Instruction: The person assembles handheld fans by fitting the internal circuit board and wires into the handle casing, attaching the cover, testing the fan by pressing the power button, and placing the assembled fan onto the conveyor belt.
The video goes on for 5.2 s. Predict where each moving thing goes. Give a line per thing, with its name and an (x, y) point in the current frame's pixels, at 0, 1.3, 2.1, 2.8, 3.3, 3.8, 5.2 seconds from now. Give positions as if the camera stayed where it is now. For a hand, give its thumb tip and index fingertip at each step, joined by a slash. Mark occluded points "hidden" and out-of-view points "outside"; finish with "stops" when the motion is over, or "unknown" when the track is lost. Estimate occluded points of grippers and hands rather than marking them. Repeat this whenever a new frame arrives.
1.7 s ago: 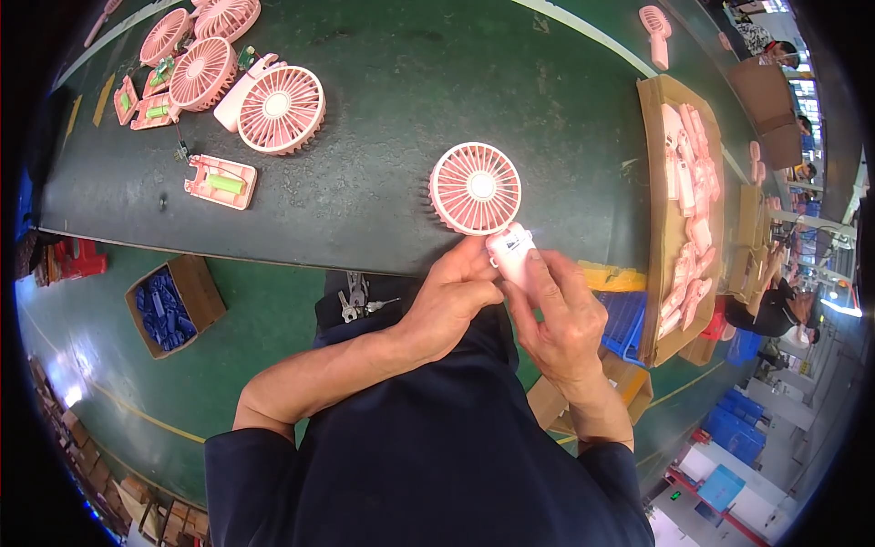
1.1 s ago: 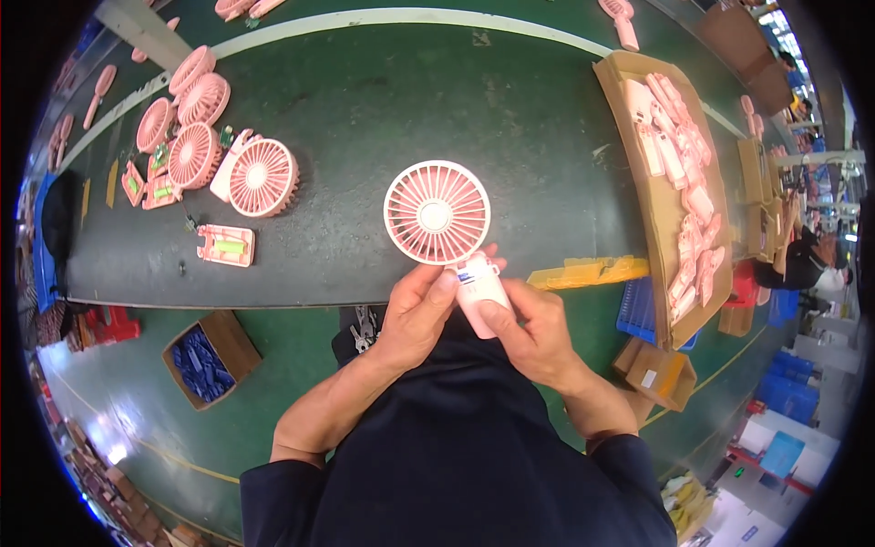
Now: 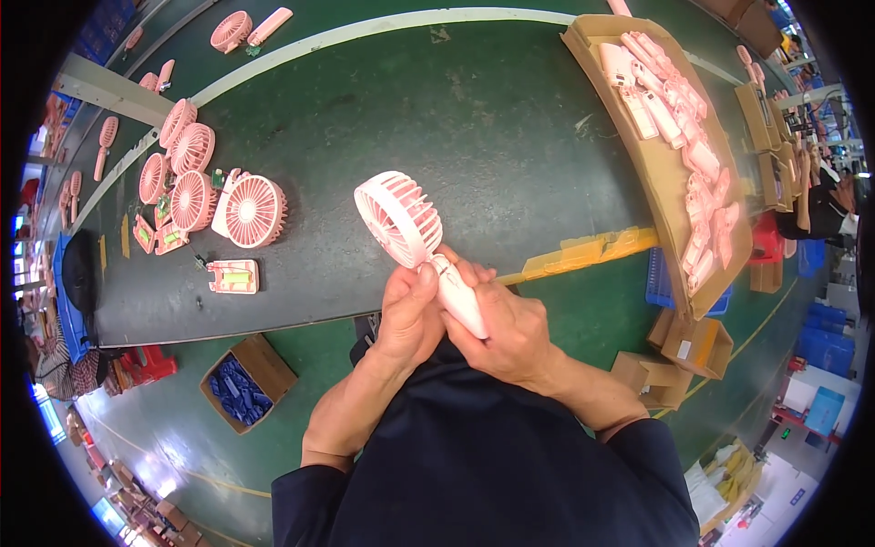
pink handheld fan with closed handle: (417, 242) outside outside stops
pink fan with loose handle casing: (241, 31) (241, 31) (308, 8) (170, 62) (135, 215) hidden hidden
pink fan with loose handle casing: hidden outside outside outside outside (216, 124) (222, 164)
pink handheld fan with green battery: (155, 79) (155, 79) (155, 79) (155, 79) (155, 79) (155, 79) (445, 145)
left hand: (422, 265)/(458, 259) (425, 284)/(432, 259) (320, 14)/outside (179, 66)/(160, 44) (148, 205)/(119, 203) (204, 74)/(188, 50) (388, 172)/(431, 57)
right hand: (450, 310)/(469, 279) (446, 11)/(461, 32) outside outside outside (246, 179)/(236, 113) (373, 169)/(416, 85)

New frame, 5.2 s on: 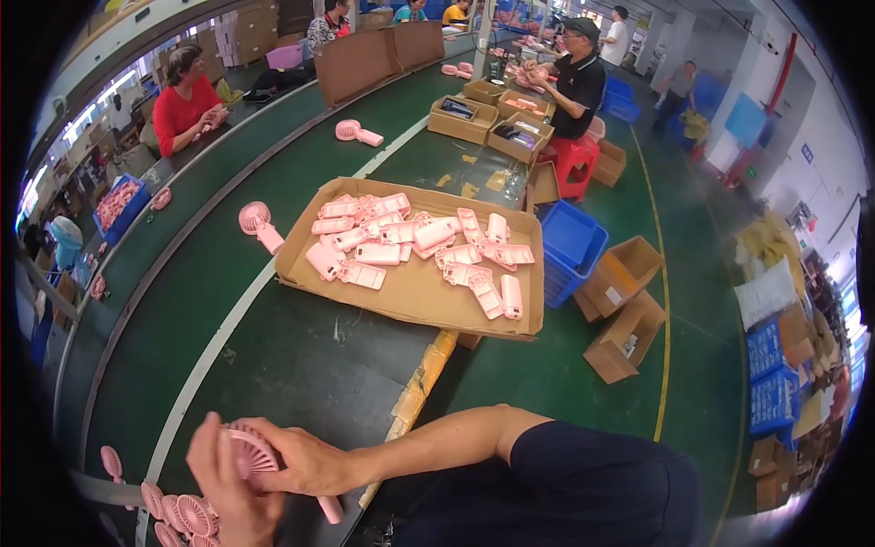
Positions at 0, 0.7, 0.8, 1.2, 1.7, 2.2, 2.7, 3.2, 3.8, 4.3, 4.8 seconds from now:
pink handheld fan with green battery: (258, 461) (328, 469) (331, 466) (334, 466) (348, 513) (350, 475) (357, 475) (359, 482) (352, 490) (305, 492) (293, 479)
left hand: (266, 474)/(219, 432) (354, 501)/(388, 474) (359, 503)/(388, 480) (332, 499)/(339, 477) (310, 483)/(319, 470) (359, 487)/(370, 482) (359, 485)/(374, 486) (363, 493)/(375, 488) (358, 497)/(366, 489) (323, 489)/(322, 479) (311, 479)/(315, 468)
right hand: (252, 486)/(234, 427) (312, 470)/(287, 428) (312, 456)/(290, 422) (326, 452)/(303, 431) (358, 522)/(323, 476) (339, 463)/(328, 437) (346, 470)/(334, 441) (354, 488)/(331, 448) (349, 495)/(321, 454) (351, 496)/(343, 478) (353, 495)/(354, 495)

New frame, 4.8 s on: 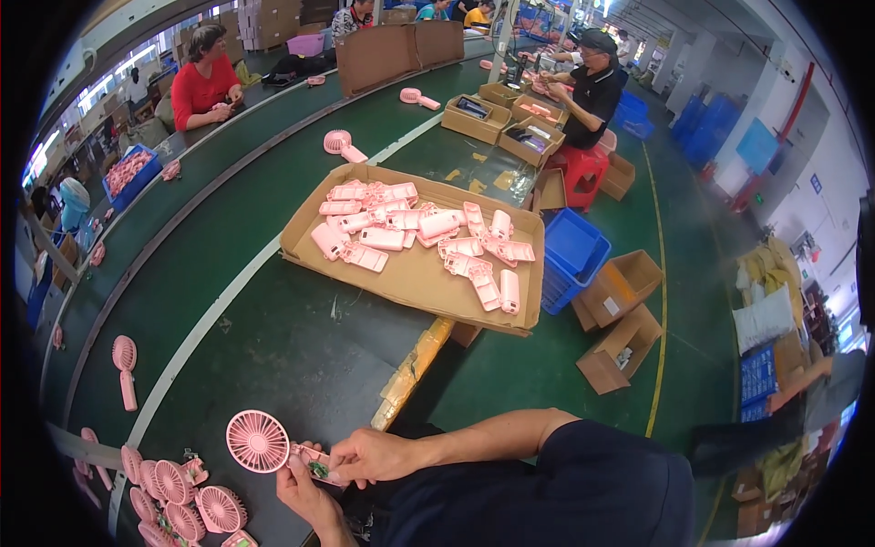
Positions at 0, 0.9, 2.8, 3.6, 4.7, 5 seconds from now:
pink handheld fan with green battery: (273, 449) (292, 450) (320, 442) (296, 445) stops
left hand: (293, 456)/(297, 446) (302, 458)/(320, 449) (325, 453)/(345, 440) (312, 453)/(324, 440) (314, 461)/(318, 443) (307, 458)/(314, 441)
right hand: (332, 475)/(334, 476) (350, 456)/(333, 458) (355, 452)/(341, 447) (342, 462)/(324, 458) (330, 454)/(315, 439) (339, 449)/(322, 434)

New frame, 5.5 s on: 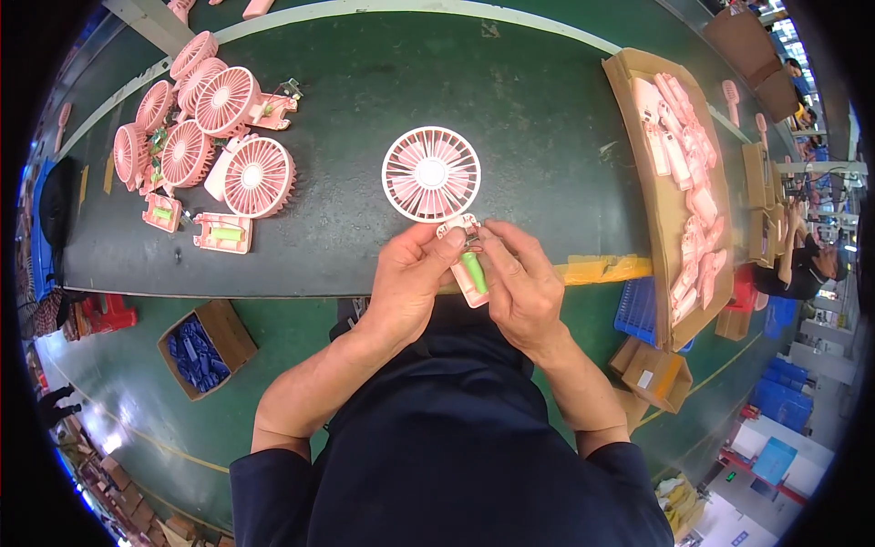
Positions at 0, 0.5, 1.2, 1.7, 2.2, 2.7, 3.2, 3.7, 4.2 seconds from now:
pink handle cover with display window: hidden hidden (667, 152) (655, 142) (561, 203) (546, 207) (493, 241) (485, 240) (480, 241)
left hand: (453, 232)/(471, 222) (456, 233)/(474, 226) (441, 234)/(459, 228) (435, 219)/(455, 218) (444, 216)/(466, 216) (438, 212)/(476, 209) (425, 205)/(486, 202) unknown
right hand: (488, 256)/(488, 230) (487, 261)/(485, 234) (483, 285)/(474, 251) (653, 154)/(660, 135) (562, 219)/(569, 184) (542, 230)/(558, 199) (499, 264)/(514, 225) (494, 260)/(503, 225) (486, 264)/(495, 226)

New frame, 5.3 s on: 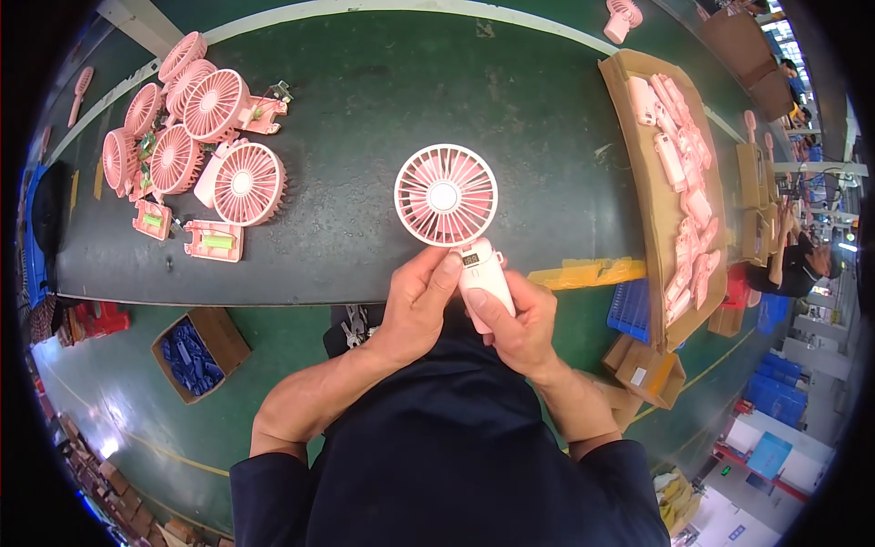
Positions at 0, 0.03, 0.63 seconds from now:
right hand: (473, 293)/(469, 291) (475, 292)/(470, 290) (489, 278)/(478, 277)

